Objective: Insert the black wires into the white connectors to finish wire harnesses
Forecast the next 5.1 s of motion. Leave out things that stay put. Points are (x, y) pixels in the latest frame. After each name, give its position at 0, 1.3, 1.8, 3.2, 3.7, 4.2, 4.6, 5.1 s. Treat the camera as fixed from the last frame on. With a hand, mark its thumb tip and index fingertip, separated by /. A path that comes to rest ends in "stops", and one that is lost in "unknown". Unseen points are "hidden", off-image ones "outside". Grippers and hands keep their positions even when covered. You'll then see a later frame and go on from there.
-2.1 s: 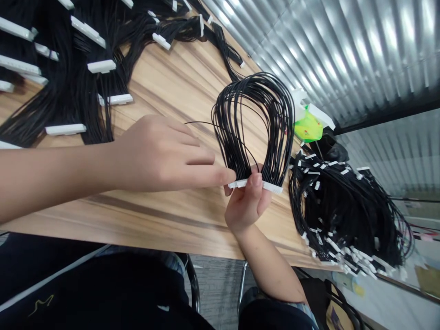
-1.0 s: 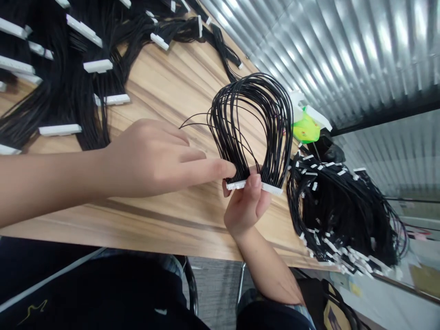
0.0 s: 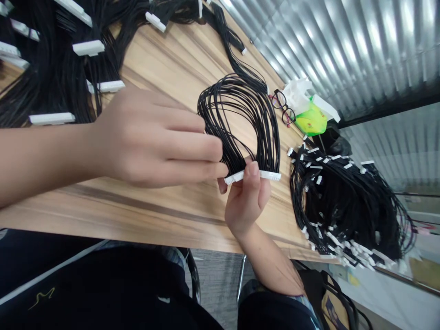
black wire harness with white connectors: (240, 126) (252, 119) (242, 123) (248, 121) (242, 121) (247, 120) (247, 120) (243, 122)
left hand: (214, 158)/(207, 160) (214, 157)/(221, 155) (192, 149)/(217, 154) (188, 163)/(212, 160) (221, 149)/(211, 159) unknown
right hand: (253, 161)/(228, 182) (260, 153)/(241, 169) (251, 160)/(232, 177) (256, 168)/(237, 180) (246, 164)/(227, 183) (257, 159)/(235, 171) (255, 164)/(236, 175) (251, 163)/(232, 174)

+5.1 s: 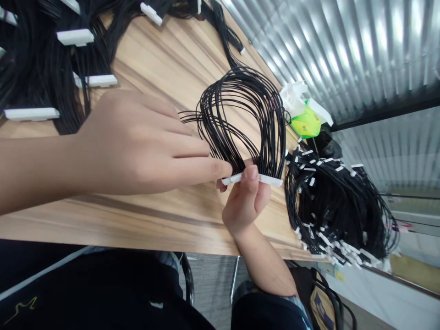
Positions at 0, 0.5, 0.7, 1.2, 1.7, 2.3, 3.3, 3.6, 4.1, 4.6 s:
left hand: (196, 165)/(218, 165) (211, 205)/(190, 186) (204, 241)/(172, 220) (182, 165)/(224, 164) (218, 158)/(205, 159) (216, 154)/(204, 163) unknown
right hand: (249, 167)/(229, 178) (258, 158)/(237, 176) (259, 156)/(239, 173) (255, 164)/(234, 176) (244, 167)/(228, 184) (256, 156)/(235, 174) (245, 163)/(225, 181) (241, 165)/(225, 184) (256, 159)/(233, 174) (240, 166)/(223, 185)

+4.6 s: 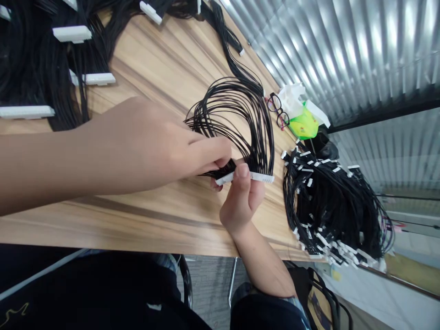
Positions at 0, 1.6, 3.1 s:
left hand: (198, 143)/(199, 160) (203, 144)/(208, 159) (199, 149)/(202, 160)

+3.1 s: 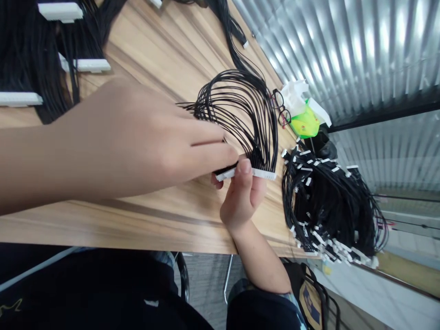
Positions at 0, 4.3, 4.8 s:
left hand: (201, 145)/(202, 157) (210, 227)/(190, 214) unknown
right hand: (243, 162)/(224, 181) (260, 146)/(239, 165) (248, 155)/(230, 174)

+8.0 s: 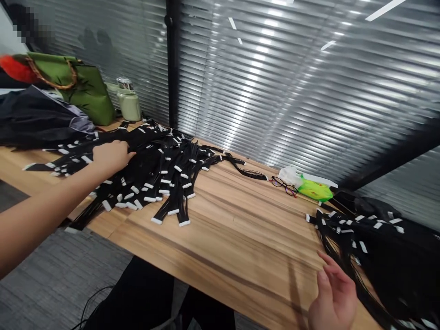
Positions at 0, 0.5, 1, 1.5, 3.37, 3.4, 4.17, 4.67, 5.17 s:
black wire harness with white connectors: hidden hidden hidden (131, 94) (226, 198) (222, 195) (248, 186) (239, 195) (239, 198)
left hand: (143, 153)/(137, 145) (140, 139)/(135, 128) (110, 131)/(101, 122) (128, 81)/(122, 68) unknown
right hand: (318, 264)/(324, 269) (285, 256)/(288, 257) (286, 253)/(288, 255) (286, 253)/(286, 252) (230, 216)/(220, 227) (233, 213)/(222, 221) (264, 206)/(253, 205) (238, 208)/(236, 205) (233, 213)/(230, 209)

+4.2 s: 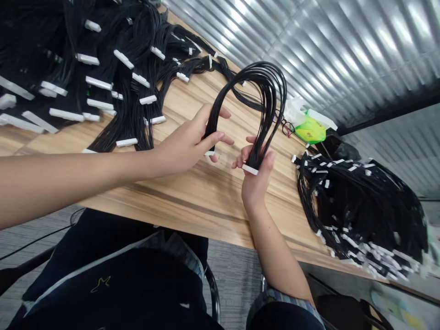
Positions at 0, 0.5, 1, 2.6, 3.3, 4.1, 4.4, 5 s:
black wire harness with white connectors: (249, 110) (228, 126) (228, 131) (221, 135) (251, 127) (261, 126) (281, 140) (220, 120)
left hand: (227, 134)/(229, 121) (214, 130)/(223, 122) (217, 132)/(224, 126) (232, 140)/(226, 162) (228, 169)/(205, 162) (221, 145)/(221, 137) (225, 160)/(234, 138) (223, 58)/(229, 71)
right hand: (267, 144)/(247, 143) (225, 145)/(221, 141) (217, 152)/(211, 145) (226, 172)/(218, 197) (244, 168)/(233, 185) (259, 157)/(258, 178) (276, 179)/(263, 199) (224, 153)/(234, 174)

